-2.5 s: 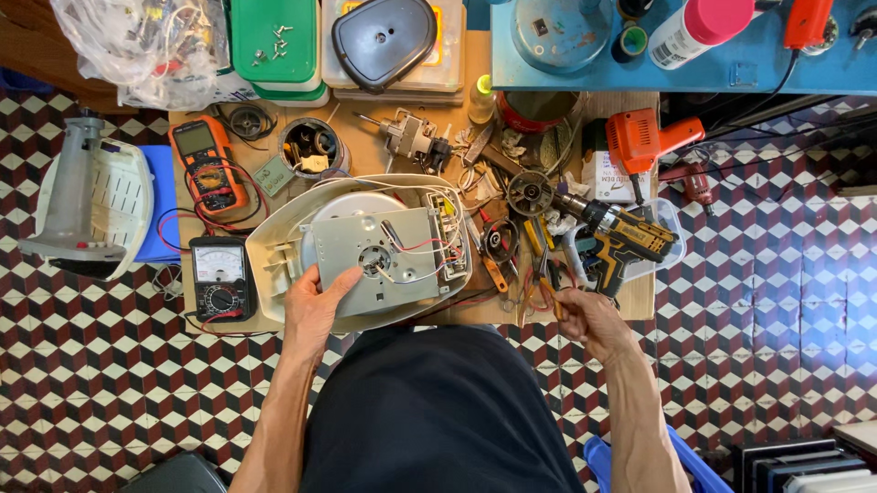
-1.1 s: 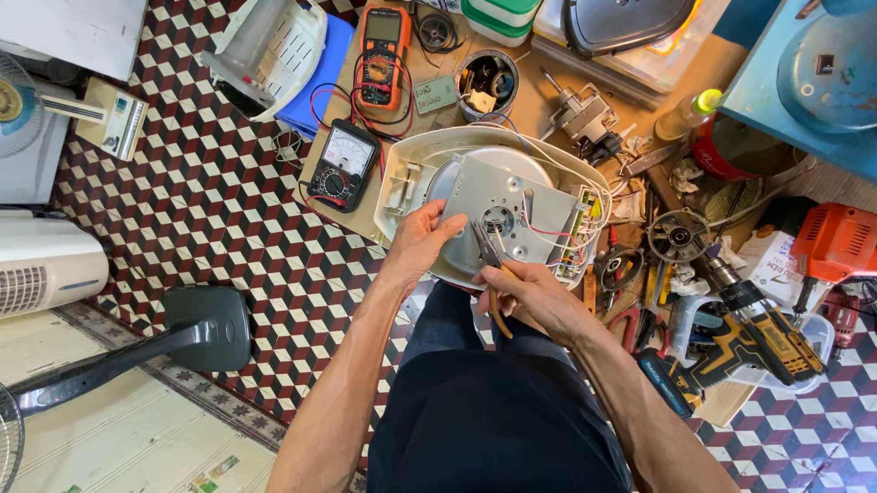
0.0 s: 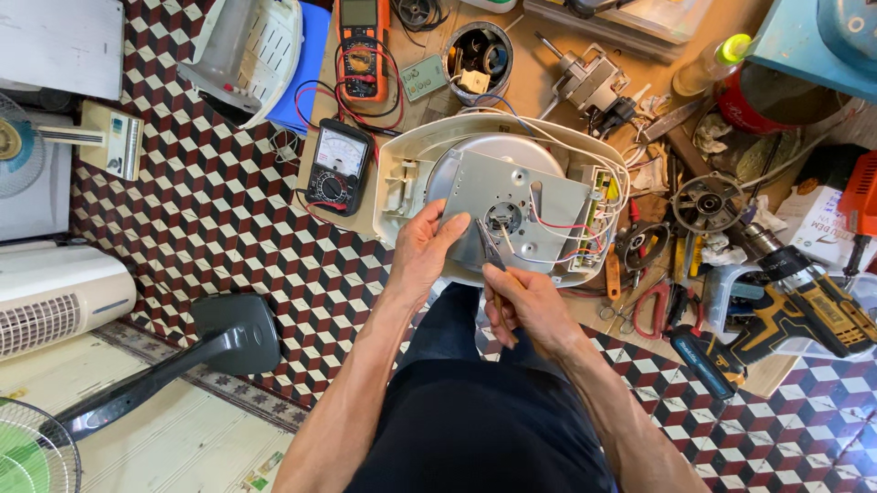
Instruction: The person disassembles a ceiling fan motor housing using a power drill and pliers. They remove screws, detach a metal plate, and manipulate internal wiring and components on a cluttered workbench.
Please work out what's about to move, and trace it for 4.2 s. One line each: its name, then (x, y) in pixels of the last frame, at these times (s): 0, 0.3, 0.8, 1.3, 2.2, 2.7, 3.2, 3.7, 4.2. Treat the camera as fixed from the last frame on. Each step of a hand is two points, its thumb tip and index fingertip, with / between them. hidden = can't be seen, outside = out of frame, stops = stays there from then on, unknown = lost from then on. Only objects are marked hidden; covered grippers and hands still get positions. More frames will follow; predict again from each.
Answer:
orange-handled needle-nose pliers: (496, 268) (491, 266) (474, 279) (517, 292) (483, 266) (482, 262) (533, 274) (527, 263) (533, 273)
right hand: (492, 269)/(491, 300) (488, 268)/(485, 299) (470, 278)/(454, 292) (513, 298)/(490, 300) (479, 271)/(466, 294) (476, 268)/(463, 292) (530, 277)/(507, 289) (531, 268)/(506, 288) (530, 278)/(509, 289)

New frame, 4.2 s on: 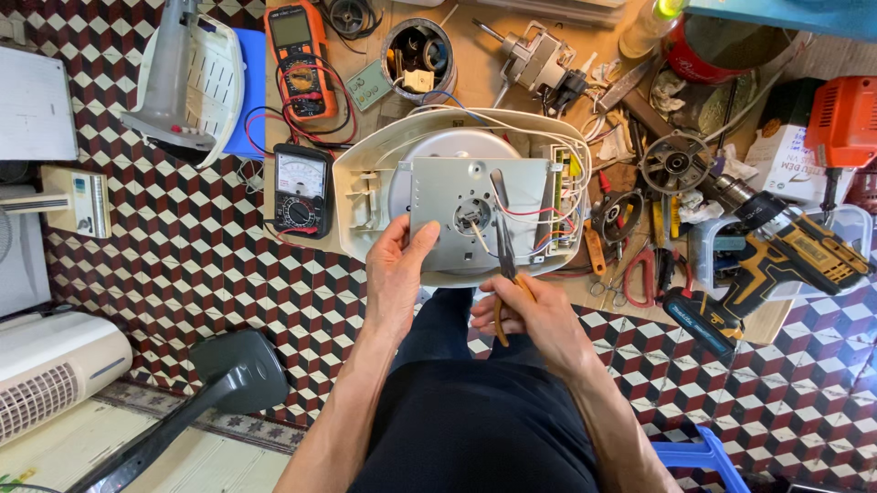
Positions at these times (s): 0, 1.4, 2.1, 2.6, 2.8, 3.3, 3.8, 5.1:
orange-handled needle-nose pliers: (507, 270) (456, 270) (459, 272) (504, 277) (540, 278) (533, 297) (541, 287) (555, 265)
gray metal mounting plate: (480, 214) (484, 201) (485, 203) (500, 195) (500, 185) (517, 218) (502, 224) (496, 216)
small round metal thermostat with bracket: (471, 215) (489, 192) (487, 190) (497, 182) (480, 187) (494, 199) (506, 215) (499, 212)
left hand: (432, 228)/(435, 214) (467, 245)/(461, 190) (466, 228)/(471, 197) (501, 230)/(486, 169) (516, 229)/(501, 149) (518, 240)/(512, 181) (504, 257)/(504, 223) (468, 235)/(483, 214)
right hand: (504, 276)/(487, 290) (442, 272)/(460, 266) (441, 271)/(464, 260) (469, 262)/(505, 236) (498, 261)/(529, 244) (500, 295)/(528, 276) (533, 270)/(530, 251) (536, 259)/(531, 249)

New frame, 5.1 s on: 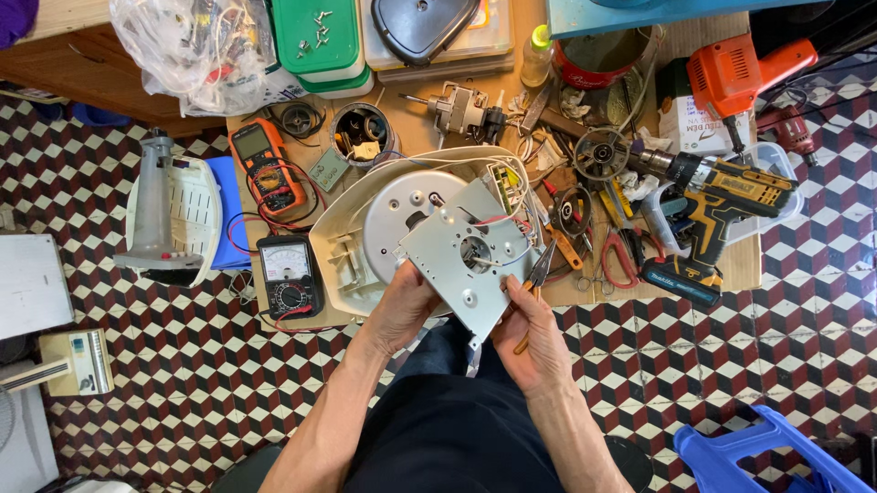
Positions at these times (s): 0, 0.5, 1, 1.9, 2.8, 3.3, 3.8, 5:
orange-handled needle-nose pliers: (534, 283) (534, 283) (532, 282) (532, 281) (529, 282) (528, 285) (524, 285) (509, 283)
gray metal mounting plate: (471, 257) (470, 258) (472, 256) (467, 261) (468, 263) (459, 266) (456, 266) (466, 258)
small round metal thermostat with bracket: (476, 255) (474, 255) (476, 253) (472, 256) (473, 258) (463, 264) (460, 266) (465, 260)
left hand: (453, 280)/(461, 259) (448, 271)/(458, 261) (453, 282)/(457, 252) (468, 285)/(460, 255) (465, 289)/(462, 263) (442, 300)/(445, 277) (428, 284)/(437, 267) (436, 265)/(441, 255)
right hand: (517, 283)/(510, 276) (516, 282)/(512, 282) (515, 281)/(510, 276) (520, 281)/(517, 277) (517, 281)/(509, 274) (506, 285)/(502, 278) (502, 288)/(496, 283) (507, 290)/(500, 311)

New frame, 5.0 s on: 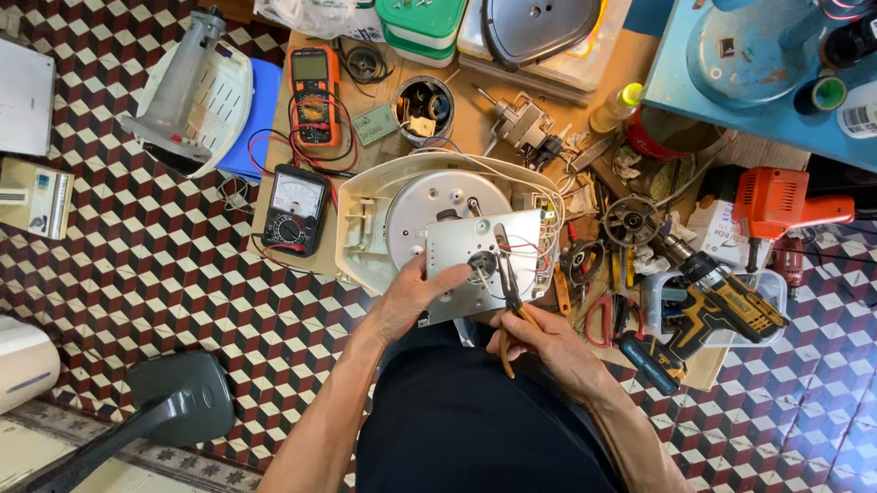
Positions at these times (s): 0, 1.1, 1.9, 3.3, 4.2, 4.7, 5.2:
orange-handled needle-nose pliers: (514, 307) (513, 299) (516, 295) (547, 302) (566, 301) (563, 302) (551, 302)
small round metal thermostat with bracket: (481, 267) (471, 259) (470, 259) (468, 265) (410, 261) (413, 260) (457, 271)
left hand: (452, 262)/(457, 251) (452, 255)/(463, 260) (451, 258)/(464, 260) (441, 263)/(458, 253) (399, 260)/(409, 248) (400, 263)/(409, 246) (446, 268)/(468, 254)
right hand: (510, 313)/(494, 328) (516, 301)/(506, 331) (515, 301)/(517, 331) (523, 301)/(525, 299) (536, 302)/(543, 302) (535, 304)/(537, 302) (533, 304)/(529, 305)

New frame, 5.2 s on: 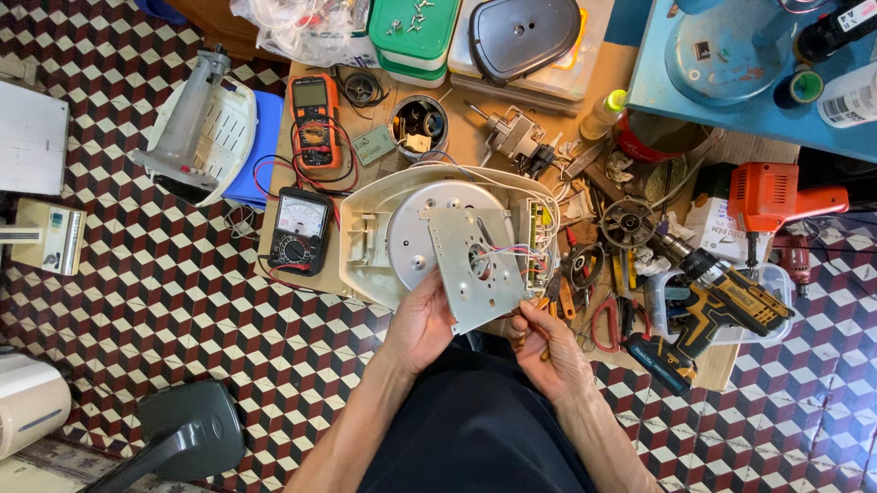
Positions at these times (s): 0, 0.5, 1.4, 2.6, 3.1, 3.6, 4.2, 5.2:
orange-handled needle-nose pliers: (547, 300) (550, 303) (566, 305) (548, 356) (485, 251) (494, 229) (488, 221) (483, 216)
gray metal mounting plate: (476, 264) (496, 264) (510, 234) (517, 221) stops
small round metal thermostat with bracket: (452, 270) (470, 262) (444, 267) (421, 230) (441, 226) (453, 209) (451, 202) (452, 199)
left hand: (441, 267)/(462, 254) (474, 271)/(480, 242) (426, 274)/(440, 256) (406, 239)/(429, 207) (422, 224)/(449, 210) (434, 205)/(460, 188) (434, 202)/(455, 181) (439, 221)/(453, 180)
right hand: (529, 302)/(526, 304) (531, 300)/(526, 299) (551, 300)/(542, 300) (523, 343)/(516, 339) (466, 246)/(484, 227) (474, 226)/(486, 224) (472, 220)/(480, 219) (459, 214)/(457, 213)

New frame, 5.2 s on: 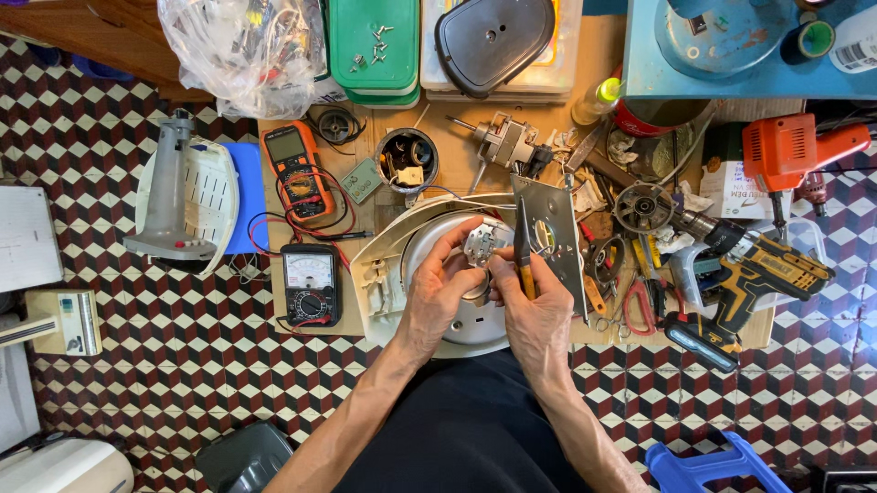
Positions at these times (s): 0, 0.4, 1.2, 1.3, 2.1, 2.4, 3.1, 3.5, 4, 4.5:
left hand: (479, 273)/(481, 223) (490, 281)/(480, 223) (489, 278)/(474, 232) (489, 277)/(475, 233) (487, 278)/(476, 234) (486, 282)/(478, 233) (493, 286)/(471, 221) (491, 281)/(481, 232) (485, 276)/(478, 230) (473, 252)/(477, 225)

